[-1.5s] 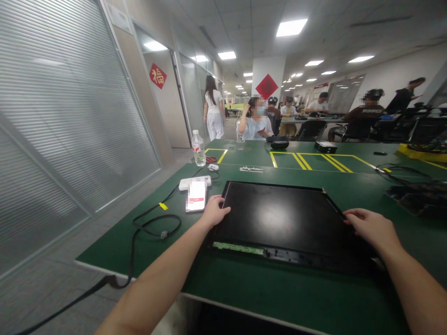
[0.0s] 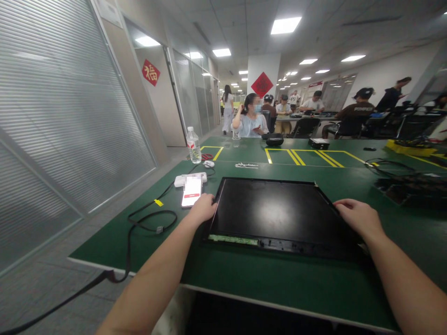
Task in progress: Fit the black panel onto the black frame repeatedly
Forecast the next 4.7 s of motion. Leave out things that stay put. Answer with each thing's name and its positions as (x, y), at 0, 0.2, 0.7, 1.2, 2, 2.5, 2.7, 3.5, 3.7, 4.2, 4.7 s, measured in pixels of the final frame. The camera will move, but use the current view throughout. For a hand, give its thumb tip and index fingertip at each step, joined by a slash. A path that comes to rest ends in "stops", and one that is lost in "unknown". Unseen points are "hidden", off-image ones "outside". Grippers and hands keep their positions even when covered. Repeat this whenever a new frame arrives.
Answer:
left hand: (215, 204)/(216, 206) (214, 204)/(216, 207) (215, 197)/(218, 192) (223, 193)/(219, 189) (224, 192)/(224, 189) (220, 203)/(226, 194) (219, 203)/(225, 195) (223, 196)/(222, 197) (228, 199)/(224, 197) (232, 199)/(226, 197) (233, 200)/(227, 193)
right hand: (338, 204)/(334, 207) (337, 207)/(333, 208) (330, 210)/(327, 207) stops

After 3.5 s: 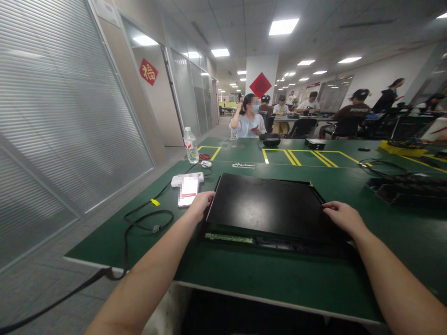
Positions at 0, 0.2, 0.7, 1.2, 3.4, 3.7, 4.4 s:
flat black panel: (270, 205) (269, 205) (269, 204) (270, 203) (333, 183) (363, 186) (369, 190)
left hand: (220, 195)/(218, 196) (224, 199)/(220, 197) (228, 199)/(222, 197) (228, 199)/(223, 192) (224, 198)/(223, 194) (228, 205)/(229, 199) (229, 209)/(231, 207)
right hand: (324, 209)/(321, 208) (324, 209)/(320, 208) (325, 209)/(320, 209) (324, 209)/(321, 207) (368, 196)/(373, 190) (378, 198)/(398, 198) (381, 204)/(407, 199)

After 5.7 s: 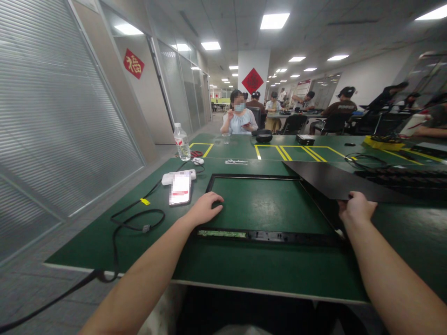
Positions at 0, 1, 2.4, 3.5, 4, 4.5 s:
flat black panel: (341, 181) (330, 184) (336, 181) (292, 187) (269, 196) (263, 200)
left hand: (222, 206)/(224, 204) (222, 207)/(224, 205) (221, 207)/(225, 205) (201, 183)/(211, 184) (212, 190)/(213, 188) (211, 189)/(208, 195)
right hand: (345, 193)/(362, 191) (340, 200)/(350, 197) (343, 193)/(349, 191) (341, 197)/(345, 190) (328, 206)/(330, 200) (311, 199)/(305, 199)

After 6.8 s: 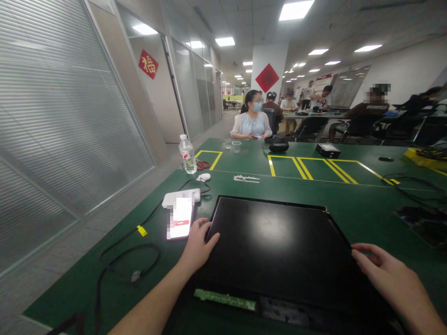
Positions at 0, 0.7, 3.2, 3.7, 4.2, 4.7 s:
left hand: (215, 233)/(215, 225) (219, 239)/(219, 229) (188, 177)/(189, 168) (222, 250)/(229, 236) (219, 252)/(223, 233) (206, 239)/(216, 230)

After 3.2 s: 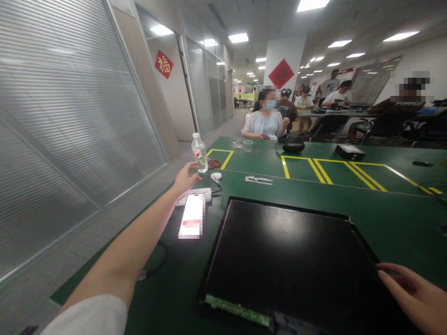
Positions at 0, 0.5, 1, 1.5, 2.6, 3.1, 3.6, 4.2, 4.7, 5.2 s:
flat black panel: hidden (295, 258) (293, 257) (298, 256) (294, 251) (292, 250) (293, 253) (290, 245) (291, 244) (294, 245)
left hand: (200, 176)/(201, 167) (233, 254)/(241, 240) (230, 256)/(234, 236) (216, 241)/(227, 232) (216, 235)/(227, 230) (215, 236)/(225, 231) (217, 235)/(218, 228) (223, 230)/(221, 223) (225, 226)/(222, 220) (229, 232)/(223, 215)

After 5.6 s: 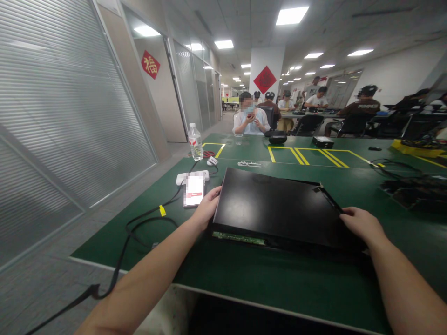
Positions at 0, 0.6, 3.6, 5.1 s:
flat black panel: (279, 205) (280, 205) (366, 192) (349, 186)
left hand: (229, 193)/(227, 187) (226, 194)/(227, 186) (236, 217)/(237, 206) (229, 209)/(231, 203)
right hand: (342, 214)/(338, 213) (341, 215)/(339, 213) (380, 206)/(404, 207) (376, 202)/(384, 197)

